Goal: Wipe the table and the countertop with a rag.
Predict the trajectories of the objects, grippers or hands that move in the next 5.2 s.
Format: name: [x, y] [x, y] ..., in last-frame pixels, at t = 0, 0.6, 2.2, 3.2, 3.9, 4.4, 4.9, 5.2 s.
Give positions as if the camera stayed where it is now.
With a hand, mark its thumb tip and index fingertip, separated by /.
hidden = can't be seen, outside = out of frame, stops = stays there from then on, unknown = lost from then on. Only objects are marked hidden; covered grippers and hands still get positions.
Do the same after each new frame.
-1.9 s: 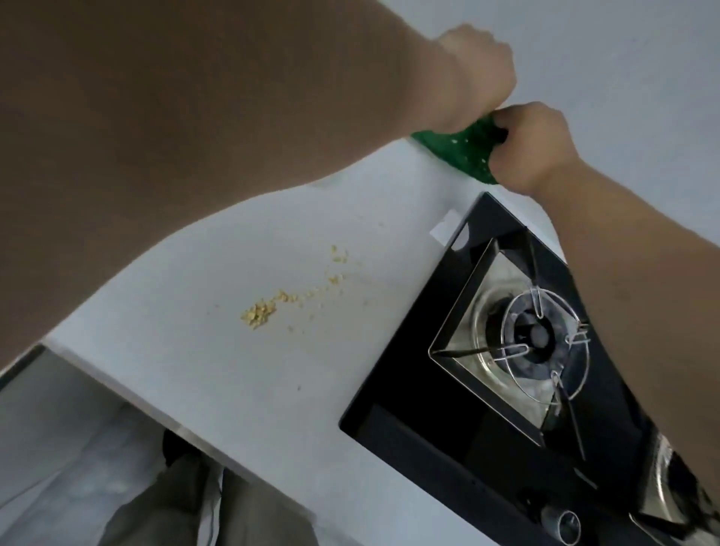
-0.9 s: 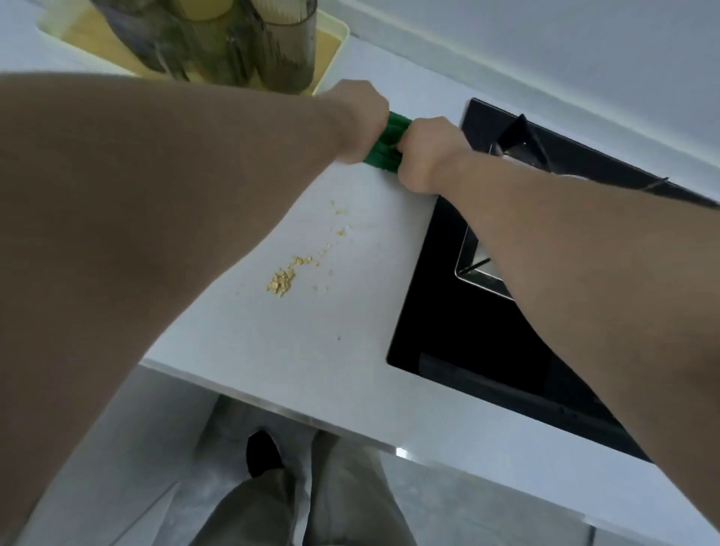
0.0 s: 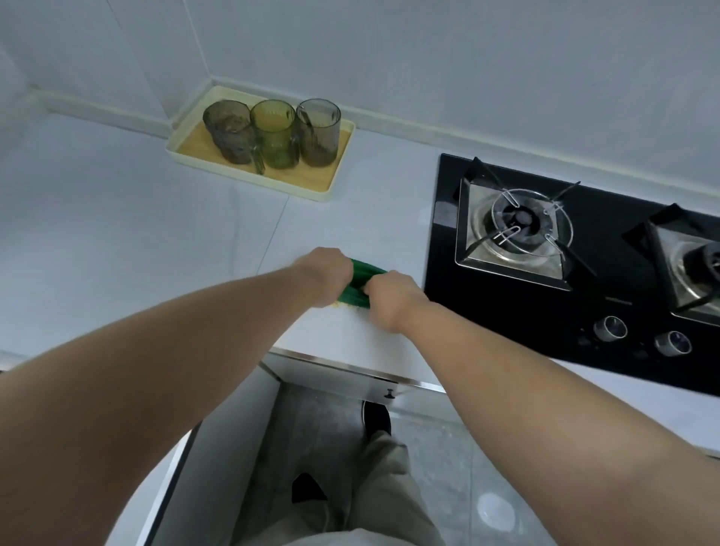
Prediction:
green rag: [360, 284] [408, 261] [296, 279] [291, 284] outside outside outside outside
left hand: [328, 283]/[326, 288] [382, 234]/[400, 246] [268, 257]/[296, 260] [232, 256]/[256, 238] outside outside outside outside
right hand: [378, 299]/[375, 307] [421, 283]/[418, 277] [293, 315]/[295, 297] [331, 295]/[297, 273] outside outside outside outside

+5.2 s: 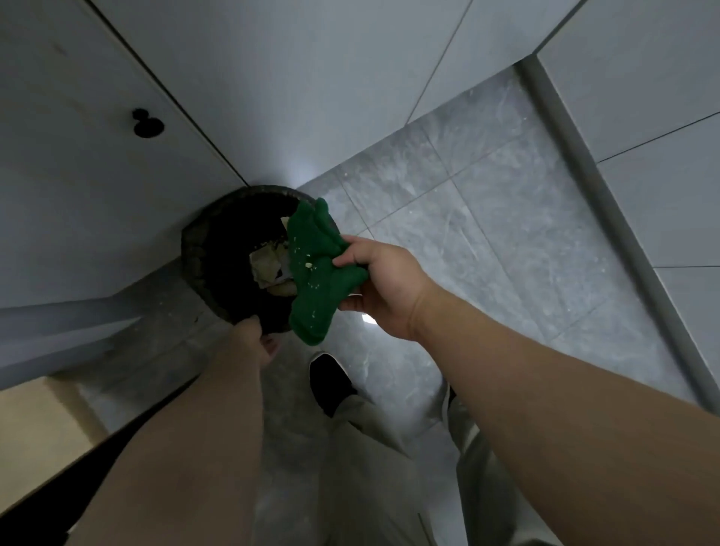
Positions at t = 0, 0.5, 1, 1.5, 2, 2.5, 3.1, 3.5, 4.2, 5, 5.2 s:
green rag: [318, 269] [463, 241] hidden hidden hidden hidden hidden hidden outside outside hidden
mesh trash basket with black liner: [257, 259] [353, 286] [588, 160] [662, 128] [689, 102] [694, 54] [656, 21] [609, 11] [585, 35] [587, 33] [593, 26]
left hand: [261, 317]/[267, 326] [350, 328]/[344, 333] unknown
right hand: [338, 266]/[319, 246] [494, 228]/[448, 193] unknown

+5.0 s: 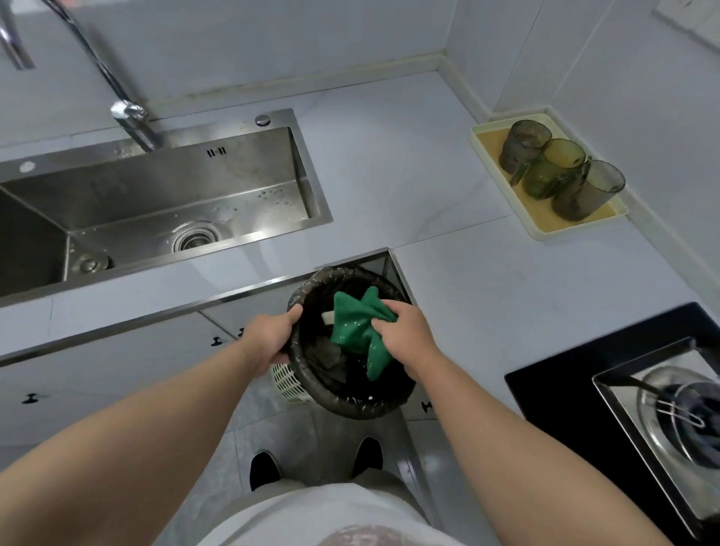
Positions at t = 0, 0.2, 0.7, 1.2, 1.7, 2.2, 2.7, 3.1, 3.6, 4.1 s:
green rag: [362, 326] [363, 314] [304, 297] [296, 358] [307, 366] [314, 380] [314, 379] [319, 365] [324, 355] [434, 311]
mesh trash basket with black liner: [347, 349] [344, 347] [303, 371] [301, 390] [309, 400] [322, 393] [312, 390] [311, 397] [316, 398] [334, 386]
left hand: [304, 306]/[303, 330] [293, 314]/[298, 334] [267, 341]/[268, 358] [260, 354]/[260, 364] [271, 359]/[270, 367] [282, 352]/[281, 361] [277, 348]/[276, 357] [277, 340]/[279, 361] [284, 337]/[280, 362] [301, 331]/[286, 363]
right hand: [377, 321]/[364, 315] [366, 303]/[366, 287] [314, 328]/[310, 311] [311, 364]/[316, 355] [322, 373]/[322, 366] [343, 380]/[342, 370] [342, 382]/[339, 372] [350, 378]/[349, 365] [351, 360]/[354, 356] [465, 306]/[464, 294]

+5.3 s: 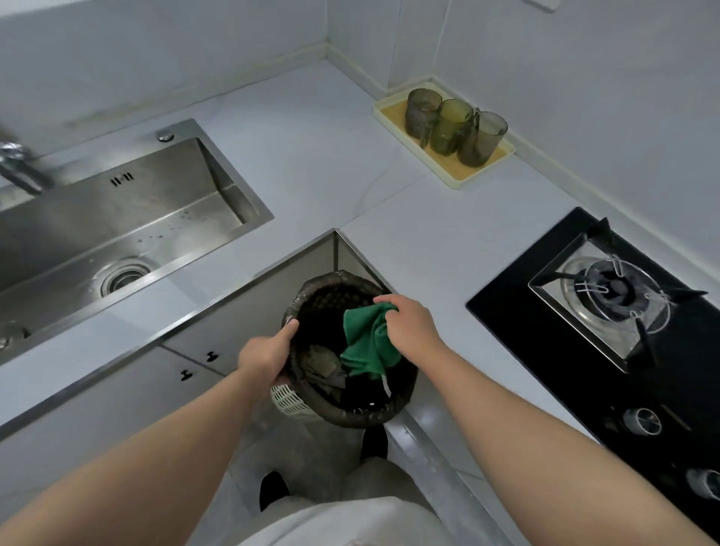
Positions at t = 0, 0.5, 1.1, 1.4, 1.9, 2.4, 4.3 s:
green rag: [369, 338] [431, 265] [344, 304] [352, 366] outside outside outside
mesh trash basket with black liner: [345, 352] [343, 345] [324, 346] [314, 387] [384, 506] outside outside
left hand: [301, 317]/[293, 353] [294, 311]/[292, 343] [280, 315]/[270, 348] [280, 355]/[265, 377] [371, 468]/[354, 464] outside outside
right hand: [396, 312]/[373, 298] [429, 298]/[422, 277] [364, 300]/[344, 288] [373, 372]/[357, 359] outside outside outside

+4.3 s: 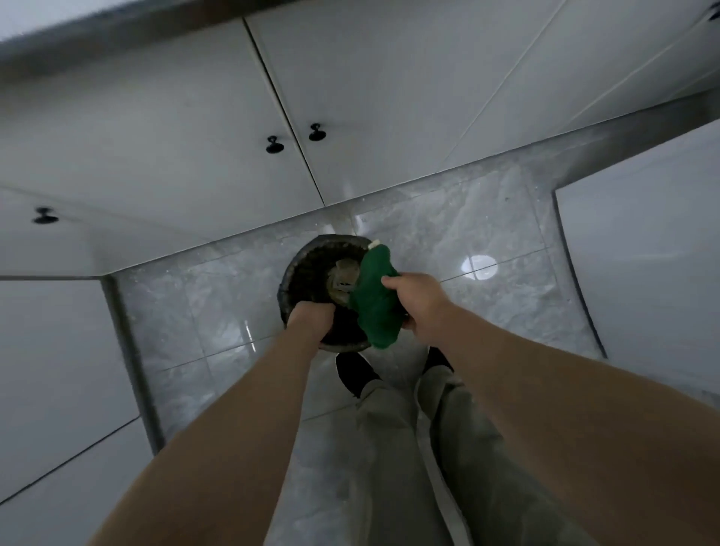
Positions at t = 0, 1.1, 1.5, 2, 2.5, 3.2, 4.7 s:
green rag: [376, 296] outside hidden outside outside outside outside

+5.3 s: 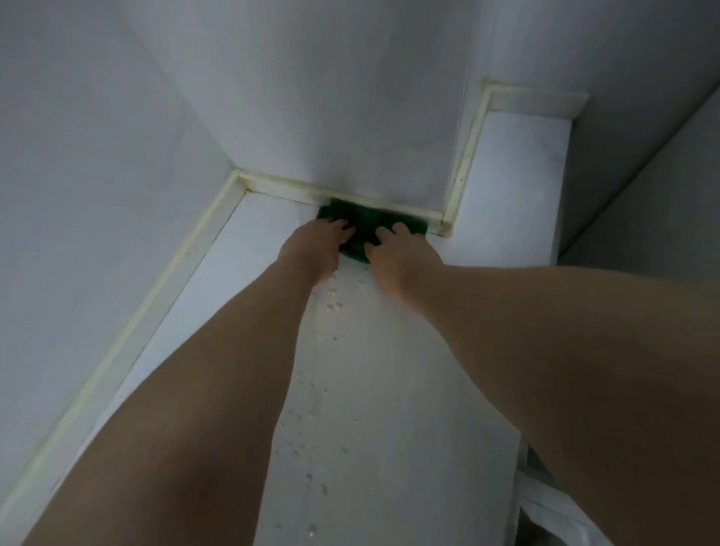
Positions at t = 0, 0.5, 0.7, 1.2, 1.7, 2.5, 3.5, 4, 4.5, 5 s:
green rag: [369, 227] [352, 238] [333, 279] [282, 449] outside [303, 248] [268, 200] [259, 192] [258, 269] [235, 427]
left hand: [325, 243]/[352, 218] [328, 239]/[347, 225] [303, 283]/[331, 265] [244, 456]/[283, 426] outside/[259, 540] [249, 236]/[305, 234] [258, 205]/[259, 208] [254, 211]/[246, 208] [237, 291]/[237, 279] [206, 443]/[222, 422]
right hand: [383, 262]/[374, 246] [368, 258]/[360, 238] [352, 304]/[343, 287] [308, 484]/[299, 454] outside [331, 253]/[326, 251] [273, 217]/[274, 222] [271, 209]/[274, 203] [258, 272]/[254, 271] [242, 441]/[238, 427]

